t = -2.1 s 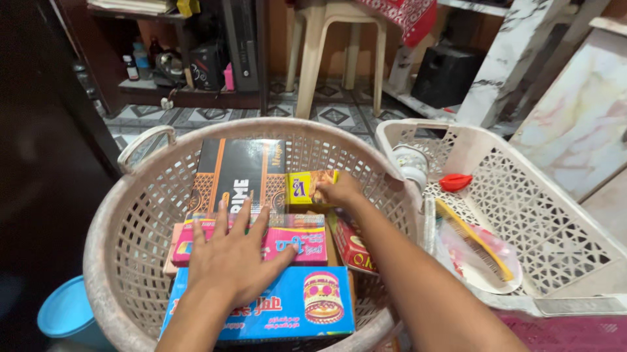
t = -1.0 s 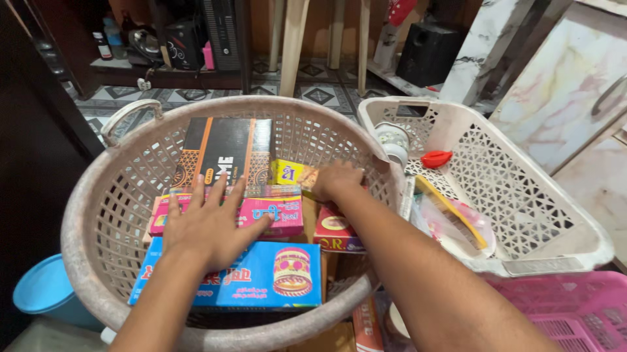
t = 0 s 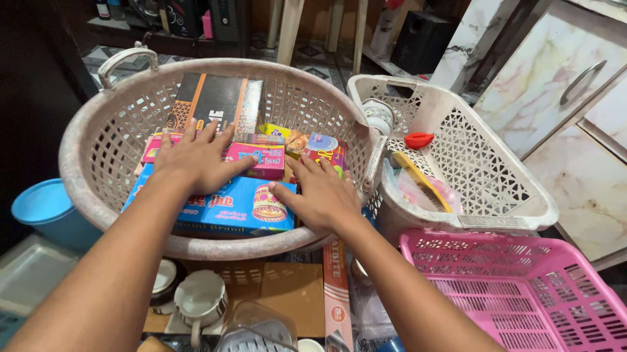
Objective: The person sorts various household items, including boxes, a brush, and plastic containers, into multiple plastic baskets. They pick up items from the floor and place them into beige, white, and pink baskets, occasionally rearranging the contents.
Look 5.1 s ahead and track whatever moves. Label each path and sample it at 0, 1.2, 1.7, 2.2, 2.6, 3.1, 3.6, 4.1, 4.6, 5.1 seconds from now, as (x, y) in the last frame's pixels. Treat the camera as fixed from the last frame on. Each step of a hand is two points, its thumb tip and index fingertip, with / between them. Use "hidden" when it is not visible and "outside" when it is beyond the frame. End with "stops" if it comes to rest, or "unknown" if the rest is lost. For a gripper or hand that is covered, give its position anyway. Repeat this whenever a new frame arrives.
long orange Katbite box: (336, 293) (336, 293) (336, 293) (335, 277) (337, 284) (420, 274) (384, 244) (279, 266) (285, 264) (291, 258)
left hand: (253, 163)/(229, 123) outside/(248, 294) outside/(212, 304) outside/(226, 302) outside/(215, 304) outside/(213, 314) outside/(245, 291) (177, 327)/(102, 277) (151, 320)/(139, 272) (170, 296)/(133, 246)
right hand: (269, 190)/(287, 154) (371, 322)/(368, 301) outside/(324, 327) outside/(346, 317) outside/(356, 325) (521, 306)/(553, 302) (587, 313)/(542, 296) (444, 306)/(427, 304) (432, 296)/(408, 288) (434, 278)/(424, 272)

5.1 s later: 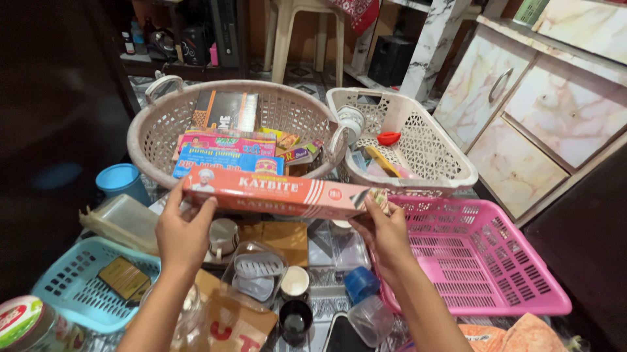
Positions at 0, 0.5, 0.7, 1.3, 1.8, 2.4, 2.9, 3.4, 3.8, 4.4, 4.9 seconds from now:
long orange Katbite box: (284, 195) (242, 94) (239, 105) (237, 121) (234, 127) stops
left hand: (214, 199)/(192, 175) (190, 110)/(185, 101) (200, 111)/(193, 107) (192, 111)/(175, 126) (221, 158)/(209, 142) (230, 177)/(209, 151) (215, 190)/(214, 173) (234, 238)/(237, 212) (238, 259)/(247, 232) (240, 295)/(251, 273) (236, 294)/(233, 262)
right hand: (371, 196)/(369, 198) (297, 108)/(316, 93) (287, 123)/(303, 105) (290, 125)/(303, 127) (279, 148)/(287, 139) (268, 179)/(277, 161) (277, 205)/(278, 175) (322, 229)/(316, 207) (376, 232)/(370, 213) (366, 273)/(358, 255) (369, 278)/(362, 256)

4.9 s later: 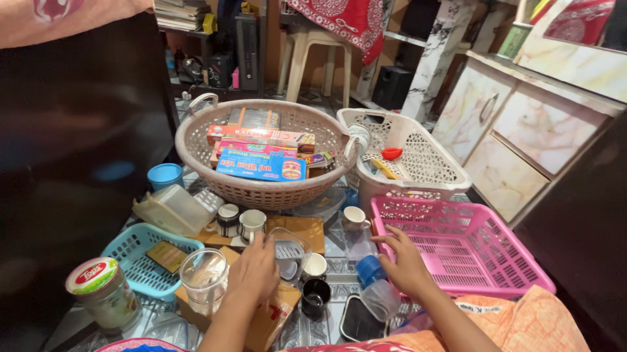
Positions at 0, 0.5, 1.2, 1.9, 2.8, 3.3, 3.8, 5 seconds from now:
grey slotted soap tray: (287, 250) (287, 250) (287, 250) (287, 250) (297, 210) (351, 233) (352, 235) (364, 246)
small grey plastic container: (286, 269) (286, 269) (286, 269) (286, 269) (286, 269) (286, 269) (304, 231) (312, 237)
clear rectangular plastic container: (286, 255) (286, 255) (286, 255) (286, 256) (303, 223) stops
left hand: (270, 266)/(267, 240) (280, 260)/(264, 231) (274, 257)/(274, 245) (273, 266)/(272, 234) (297, 212)/(286, 213) (333, 241)/(345, 232) (314, 222)/(310, 212) (329, 243)/(317, 235)
right hand: (380, 258)/(374, 240) (392, 258)/(385, 238) (389, 254)/(380, 242) (378, 247)/(369, 238) (374, 239)/(366, 231) (360, 238)/(353, 237) (371, 238)/(368, 235) (377, 235)/(374, 233)

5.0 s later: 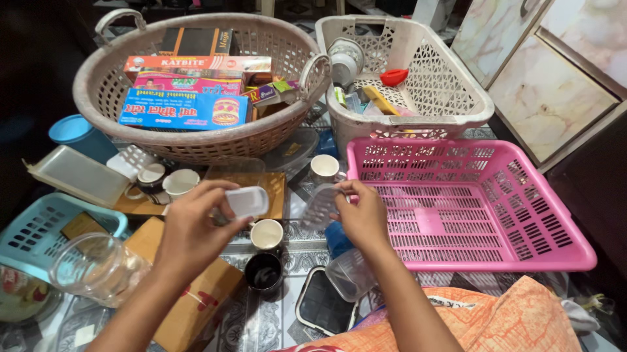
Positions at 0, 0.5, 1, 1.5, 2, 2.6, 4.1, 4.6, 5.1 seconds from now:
grey slotted soap tray: (322, 206) (326, 222) hidden hidden hidden hidden hidden hidden hidden
small grey plastic container: (245, 202) (279, 236) (307, 262) (304, 243) stops
clear round jar with spoon: (98, 271) (98, 271) (98, 271) (98, 271) (98, 271) (85, 275) (337, 185) (329, 190) (310, 196)
left hand: (248, 218)/(228, 209) (278, 250)/(267, 224) (295, 266)/(295, 248) (219, 219)/(228, 201) (235, 238)/(217, 187) (149, 231)/(111, 194) (214, 218)/(212, 182) (228, 228)/(230, 195) (207, 226)/(208, 194)
right hand: (335, 194)/(333, 190) (343, 208)/(345, 202) (338, 220)/(339, 202) (327, 213)/(324, 191) (322, 224)/(314, 203) (321, 226)/(313, 207) (311, 206)/(358, 166) (307, 208)/(355, 166) (300, 205)/(330, 177)

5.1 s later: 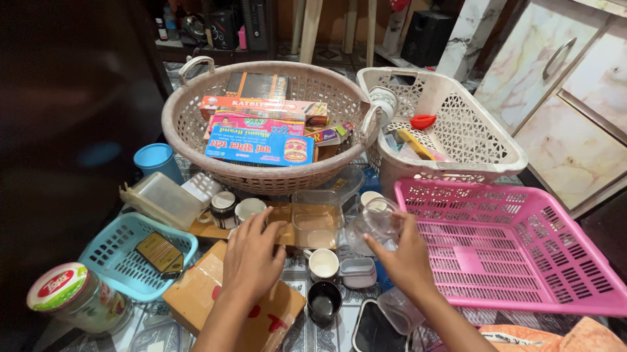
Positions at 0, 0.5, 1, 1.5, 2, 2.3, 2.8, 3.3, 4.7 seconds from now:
brown cardboard box marked NUT: (233, 301) (233, 301) (235, 311) (240, 322) (255, 328) (249, 326) (289, 251) (386, 219) (371, 96)
left hand: (282, 250)/(283, 220) (271, 252)/(268, 229) (249, 263)/(232, 243) (262, 295)/(217, 255) (271, 272)/(244, 251) (264, 264)/(235, 249) (223, 202)/(213, 215) (290, 189)/(302, 193) (305, 176)/(311, 160)
right hand: (366, 236)/(393, 212) (369, 249)/(385, 213) (375, 253)/(384, 219) (378, 255)/(379, 229) (378, 258)/(376, 233) (378, 259)/(375, 236) (394, 231)/(357, 224) (449, 219)/(424, 206) (337, 100)/(410, 74)

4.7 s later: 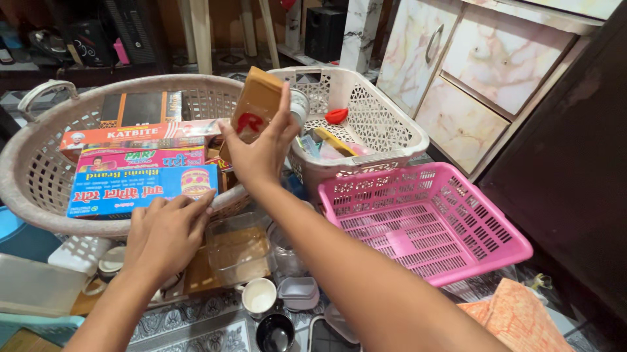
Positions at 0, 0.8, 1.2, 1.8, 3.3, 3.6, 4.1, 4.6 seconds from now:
brown cardboard box marked NUT: (253, 115) (239, 98) (227, 61) (224, 82) (228, 103) stops
small light blue basket: (37, 332) (37, 332) (37, 332) (37, 332) (37, 332) (37, 332) outside (82, 338)
left hand: (207, 214)/(213, 193) (204, 202)/(205, 193) (183, 158)/(164, 131) (184, 159)/(174, 134) (172, 175)/(164, 155) (160, 223)/(150, 200) (103, 325)/(86, 297) (151, 344)/(136, 336)
right hand: (222, 122)/(295, 83) (230, 125)/(273, 80) (233, 83)/(265, 31) (258, 81)/(269, 68) (192, 179)/(205, 154) (198, 217)/(205, 186) (223, 269)/(216, 234) (239, 275)/(230, 245)

